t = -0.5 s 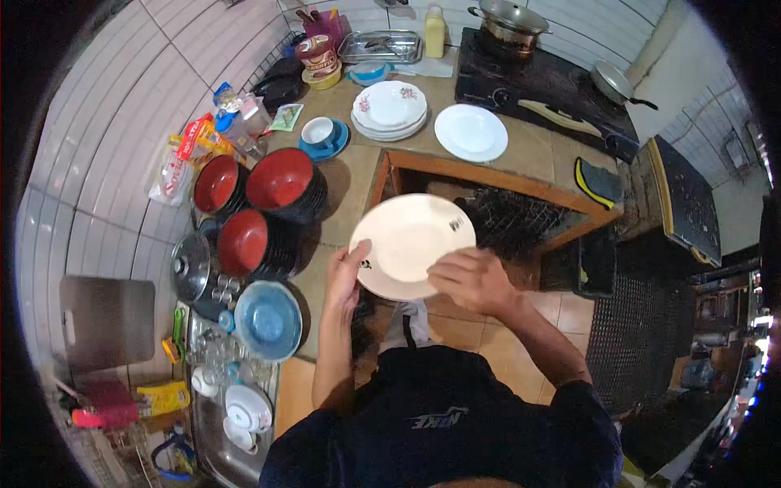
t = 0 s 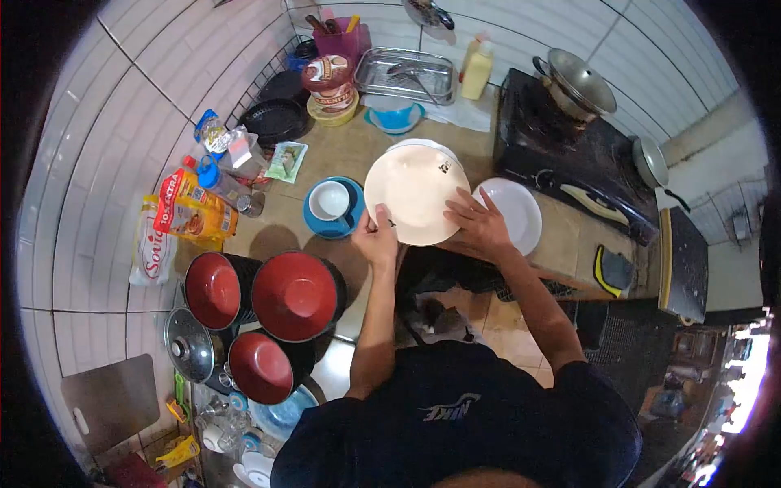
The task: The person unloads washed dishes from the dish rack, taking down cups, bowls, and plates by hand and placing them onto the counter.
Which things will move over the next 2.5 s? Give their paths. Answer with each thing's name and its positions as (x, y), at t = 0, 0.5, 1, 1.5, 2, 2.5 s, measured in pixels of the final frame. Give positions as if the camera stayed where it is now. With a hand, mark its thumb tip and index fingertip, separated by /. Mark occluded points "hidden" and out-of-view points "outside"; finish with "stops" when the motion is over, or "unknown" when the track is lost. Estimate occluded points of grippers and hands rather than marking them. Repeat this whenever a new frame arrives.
cream plate with small dark motifs: (417, 194) (418, 179) (418, 178) (418, 178) (417, 181) (424, 196)
left hand: (378, 205)/(376, 198) (386, 189)/(381, 185) (386, 187)/(377, 187) (389, 188)/(379, 192) (390, 190)/(382, 199) (420, 321)/(404, 317)
right hand: (457, 229)/(449, 215) (462, 210)/(447, 197) (462, 204)/(447, 196) (457, 207)/(442, 196) (454, 209)/(442, 196) (453, 217)/(446, 201)

